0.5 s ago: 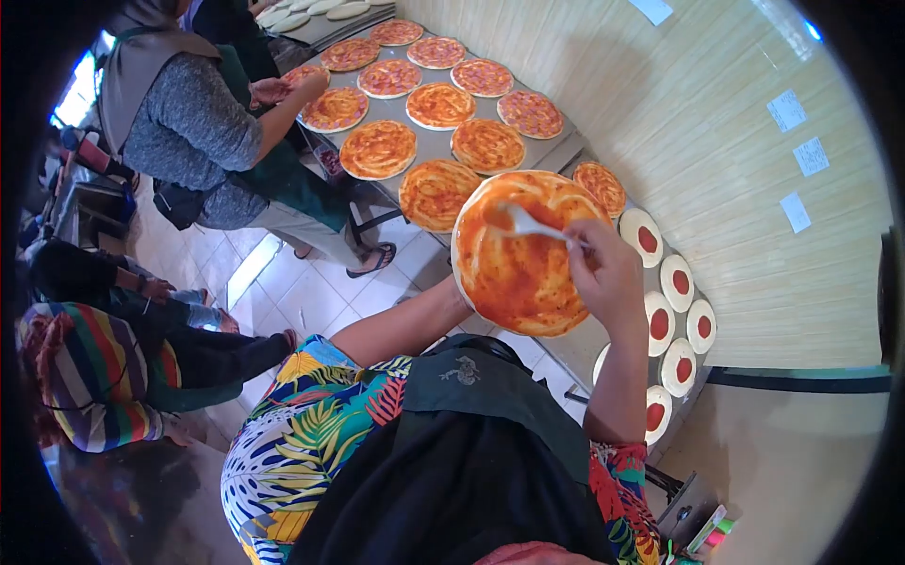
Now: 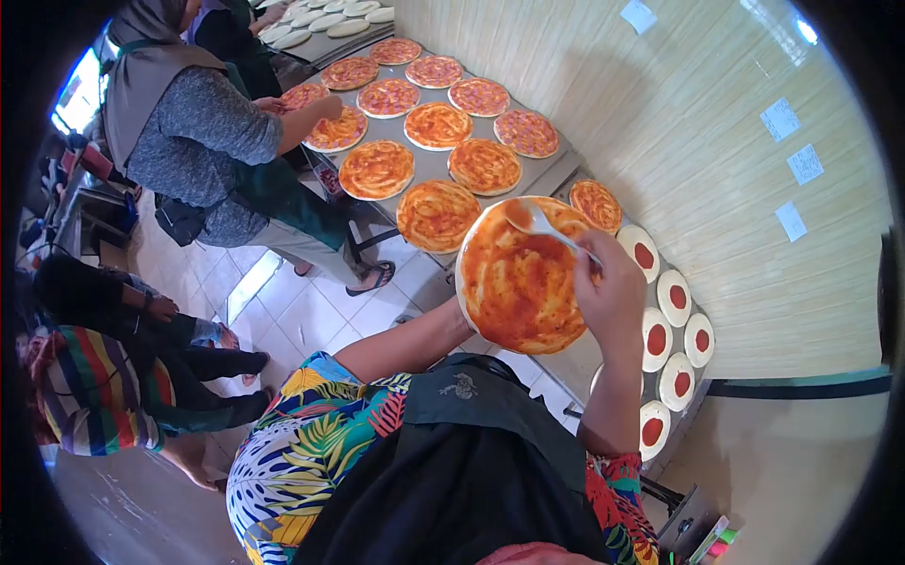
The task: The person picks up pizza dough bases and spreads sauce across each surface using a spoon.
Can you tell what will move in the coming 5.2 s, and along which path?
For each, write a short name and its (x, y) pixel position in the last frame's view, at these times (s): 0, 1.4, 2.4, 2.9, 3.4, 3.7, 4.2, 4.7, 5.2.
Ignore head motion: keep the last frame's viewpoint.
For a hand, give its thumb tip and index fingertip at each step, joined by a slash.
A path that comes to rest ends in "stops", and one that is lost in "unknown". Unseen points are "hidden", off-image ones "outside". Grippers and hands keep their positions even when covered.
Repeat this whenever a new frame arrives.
sauced round pizza base: (530, 275) (530, 256) (515, 231) (511, 227) (487, 231) (478, 230) (486, 234) (490, 239) (500, 241)
metal spoon: (552, 232) (557, 217) (581, 239) (550, 244) (519, 273) (555, 262) (549, 254) (550, 275) (571, 278)
left hand: (496, 238)/(542, 239) (506, 234)/(546, 231) (500, 222)/(534, 220) (486, 213)/(521, 210) (457, 210)/(496, 203) (446, 210)/(485, 199) (469, 208)/(508, 203) (474, 215)/(514, 211) unknown
right hand: (573, 258)/(574, 249) (589, 248)/(588, 242) (602, 266)/(603, 256) (583, 277)/(584, 270) (557, 296)/(557, 284) (573, 286)/(576, 278) (573, 280)/(573, 273) (587, 288)/(588, 278) (599, 285)/(600, 275)

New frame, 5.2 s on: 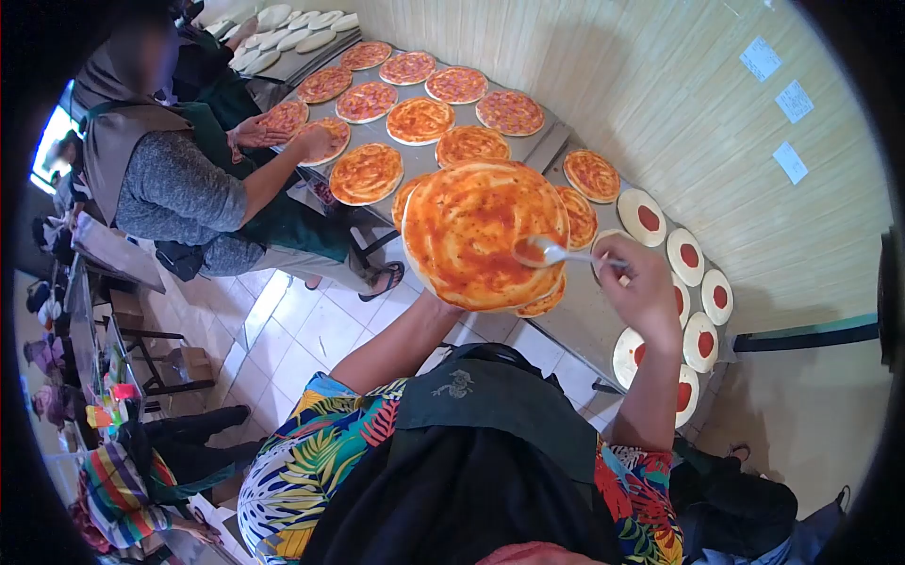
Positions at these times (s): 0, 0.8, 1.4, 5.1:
sauced round pizza base: (489, 229) (506, 230) (509, 236) (595, 333)
metal spoon: (566, 256) (598, 267) (537, 290) (615, 382)
right hand: (596, 259)/(595, 248) (624, 287)/(624, 277) (578, 303)/(578, 291) (619, 404)/(625, 398)

